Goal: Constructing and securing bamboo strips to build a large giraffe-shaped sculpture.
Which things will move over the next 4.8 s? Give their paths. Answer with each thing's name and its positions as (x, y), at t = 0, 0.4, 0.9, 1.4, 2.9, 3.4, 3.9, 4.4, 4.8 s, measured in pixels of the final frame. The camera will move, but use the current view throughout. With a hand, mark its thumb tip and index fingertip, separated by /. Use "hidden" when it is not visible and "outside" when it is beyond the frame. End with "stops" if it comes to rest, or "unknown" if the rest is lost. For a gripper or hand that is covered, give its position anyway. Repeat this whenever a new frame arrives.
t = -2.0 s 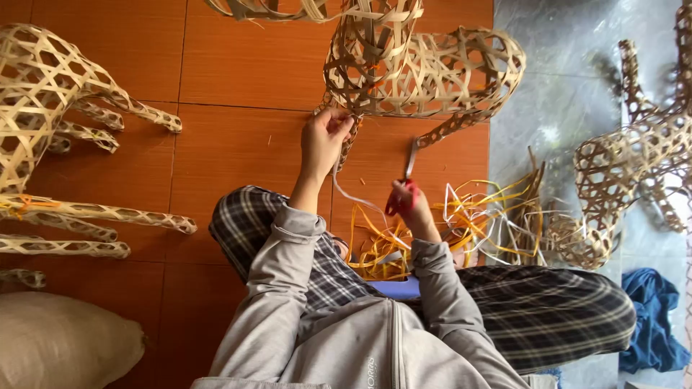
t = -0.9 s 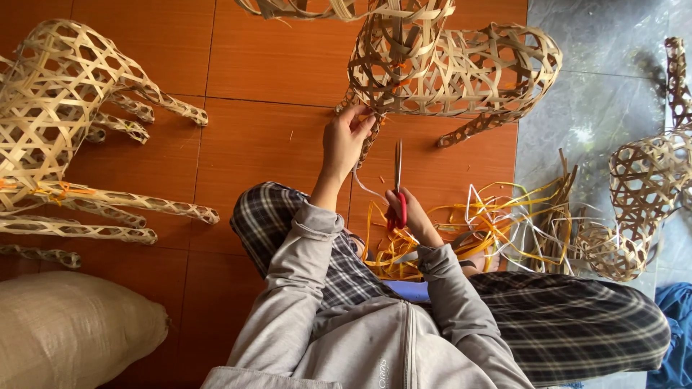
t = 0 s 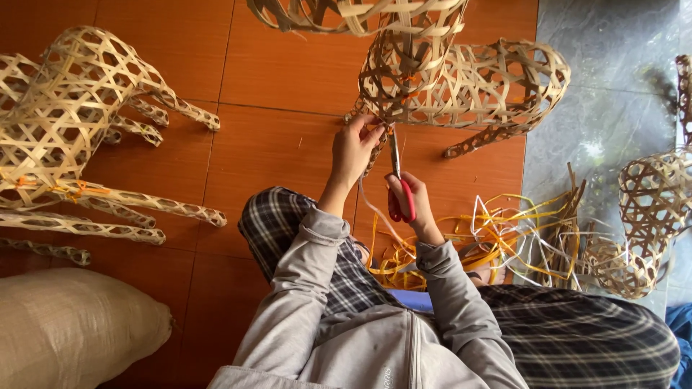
red-handled scissors: (399, 179) (424, 200) (411, 178) (400, 156) (429, 196) (434, 201) (434, 179) (430, 176) (407, 228)
white plastic strip: (370, 206) (379, 207) (380, 202) (387, 199) (382, 206) (380, 208) (382, 208) (383, 210) (371, 208)
left hand: (383, 125)/(380, 122) (379, 125)/(379, 127) (379, 127)/(378, 133) (379, 130)/(383, 131) (381, 151)/(381, 152) (391, 155)/(394, 144) (397, 165)/(395, 158) (400, 176)/(390, 182) (396, 175)/(385, 179)
right hand: (389, 177)/(385, 183) (424, 212)/(416, 210) (409, 189)/(403, 182) (387, 168)/(396, 154) (423, 207)/(415, 205) (431, 210)/(423, 214) (422, 191)/(426, 180) (420, 185)/(423, 175) (405, 236)/(413, 231)

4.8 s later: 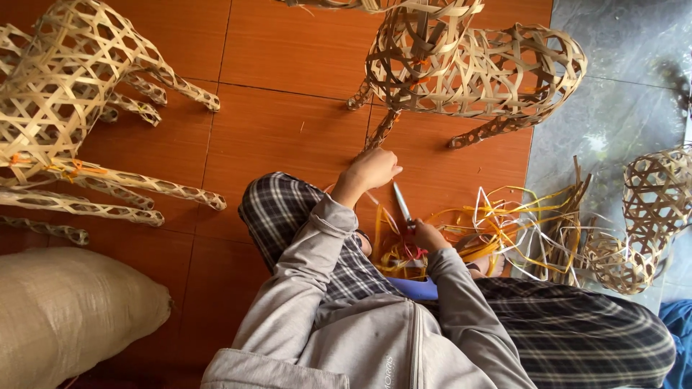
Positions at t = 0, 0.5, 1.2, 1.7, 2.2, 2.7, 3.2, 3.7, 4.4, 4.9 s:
red-handled scissors: (409, 221) (404, 238) stops
woven bamboo giraffe with neck and head: (460, 67) (460, 67) (460, 67) (460, 67) (460, 67) (460, 67) (460, 67) (448, 68) (464, 104) (445, 100)
left hand: (401, 168)/(389, 172) (387, 147)/(375, 150) (384, 138)/(371, 144) (384, 137)/(370, 143) (384, 137)/(369, 142) (384, 135)/(370, 139) (384, 132)/(369, 136) (399, 130)/(379, 93) (377, 110)/(388, 93) (374, 107)/(391, 105)
right hand: (406, 229)/(414, 224) (401, 235)/(410, 239) (402, 231)/(405, 237) (402, 227)/(406, 231) (402, 227)/(407, 230) (402, 226)/(406, 228) (402, 223)/(406, 226) (406, 221)/(408, 222) (489, 168)/(504, 156) (491, 163)/(509, 155)

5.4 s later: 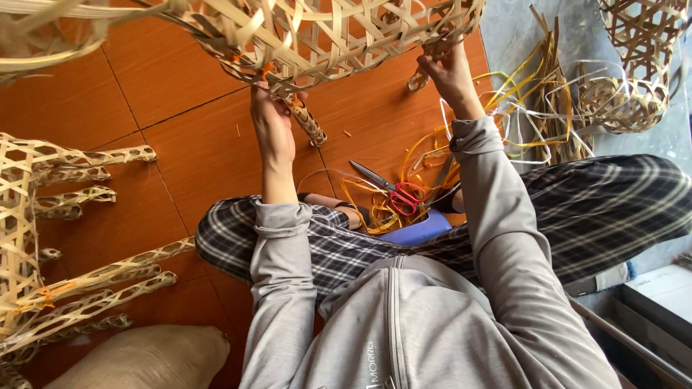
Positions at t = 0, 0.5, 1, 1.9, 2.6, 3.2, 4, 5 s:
woven bamboo giraffe with neck and head: (324, 30) (322, 22) (350, 18) (333, 18) (385, 19) (382, 27) (375, 14) (353, 11)
left hand: (257, 84)/(274, 67) (251, 82)/(261, 65) (310, 111)/(301, 92) (284, 107)/(243, 79) (327, 97)/(309, 81) (315, 97)/(295, 71) (300, 92)/(292, 72) (321, 84)/(285, 32)
right hand: (423, 57)/(439, 25) (416, 115)/(422, 100) (376, 116)/(373, 110) (323, 144)/(319, 137) (400, 110)/(390, 92) (393, 61)/(387, 48) (381, 88)/(374, 60) unknown

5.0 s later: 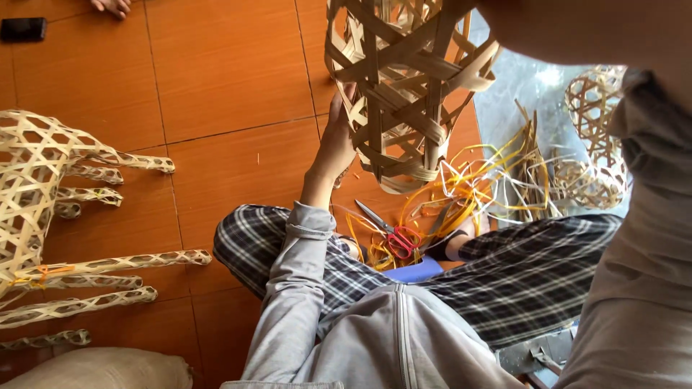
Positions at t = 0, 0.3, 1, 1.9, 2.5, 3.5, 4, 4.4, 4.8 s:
woven bamboo giraffe with neck and head: (402, 76) (416, 86) (437, 110) (432, 116) (356, 98) (291, 149) (261, 157) (272, 148) (272, 139)
left hand: (366, 125)/(352, 80) (365, 127)/(359, 85) (368, 137)/(359, 105) (368, 132)/(358, 121) (396, 130)/(403, 99) (376, 99)/(368, 112) unknown

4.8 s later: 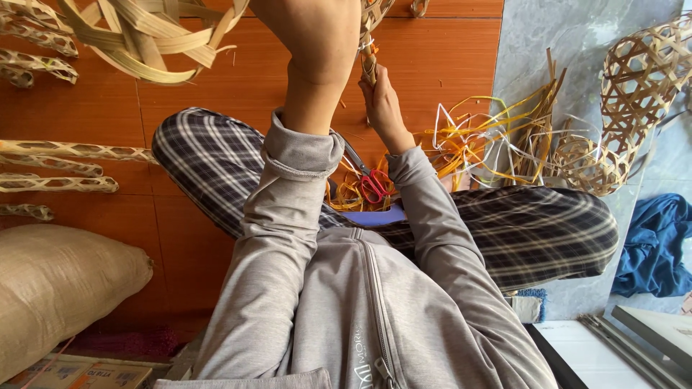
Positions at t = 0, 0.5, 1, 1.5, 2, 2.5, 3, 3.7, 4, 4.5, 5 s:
woven bamboo giraffe with neck and head: (195, 26) (427, 26) (464, 36) (450, 11) outside outside outside (468, 8) (461, 14) (471, 9) outside
left hand: (347, 8)/outside (327, 45)/(324, 4) (362, 72)/(360, 63) (361, 71)/(352, 34) (365, 67)/(338, 3) (384, 45)/outside (372, 41)/outside (367, 38)/(361, 11) (364, 34)/(360, 4) (366, 41)/(357, 6) (339, 30)/outside
right hand: (361, 80)/(369, 64) (419, 90)/(422, 65) (420, 99)/(427, 65) (421, 90)/(435, 53) (458, 57)/(461, 35) outside outside (482, 69)/(479, 47) (462, 79)/(464, 54) (412, 76)/(425, 42) (361, 72)/(375, 60)

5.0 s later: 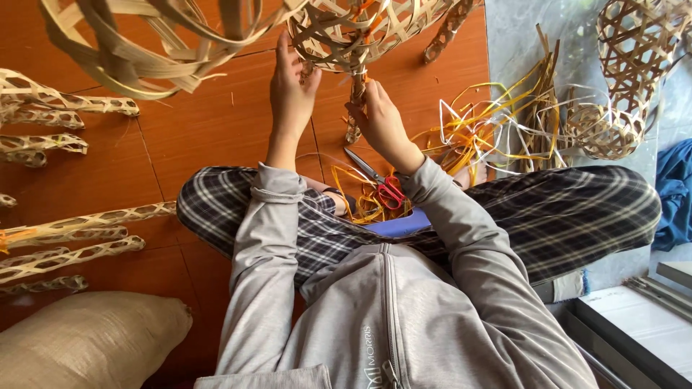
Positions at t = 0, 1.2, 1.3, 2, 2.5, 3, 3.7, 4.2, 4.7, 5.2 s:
long orange plastic strip: hidden hidden hidden (351, 206) (349, 142) (469, 103) (429, 131) (350, 130) (350, 138) (356, 134)
left hand: (320, 69)/(284, 32) (278, 71)/(268, 48) (266, 77)/(261, 56) (318, 110)/(320, 105) (340, 139)/(343, 148) (321, 121)/(324, 126) (348, 131)/(352, 124) (341, 144)/(346, 136) (355, 151)/(353, 151) (354, 139)/(354, 134)
right hand: (349, 105)/(361, 91) (374, 149)/(376, 141) (374, 149)/(374, 142) (324, 193)/(333, 190) (354, 138)/(353, 138) (663, 86)/(649, 85) (362, 138)/(359, 124) (371, 140)/(369, 127) (358, 139)/(358, 140) (363, 131)/(366, 131)

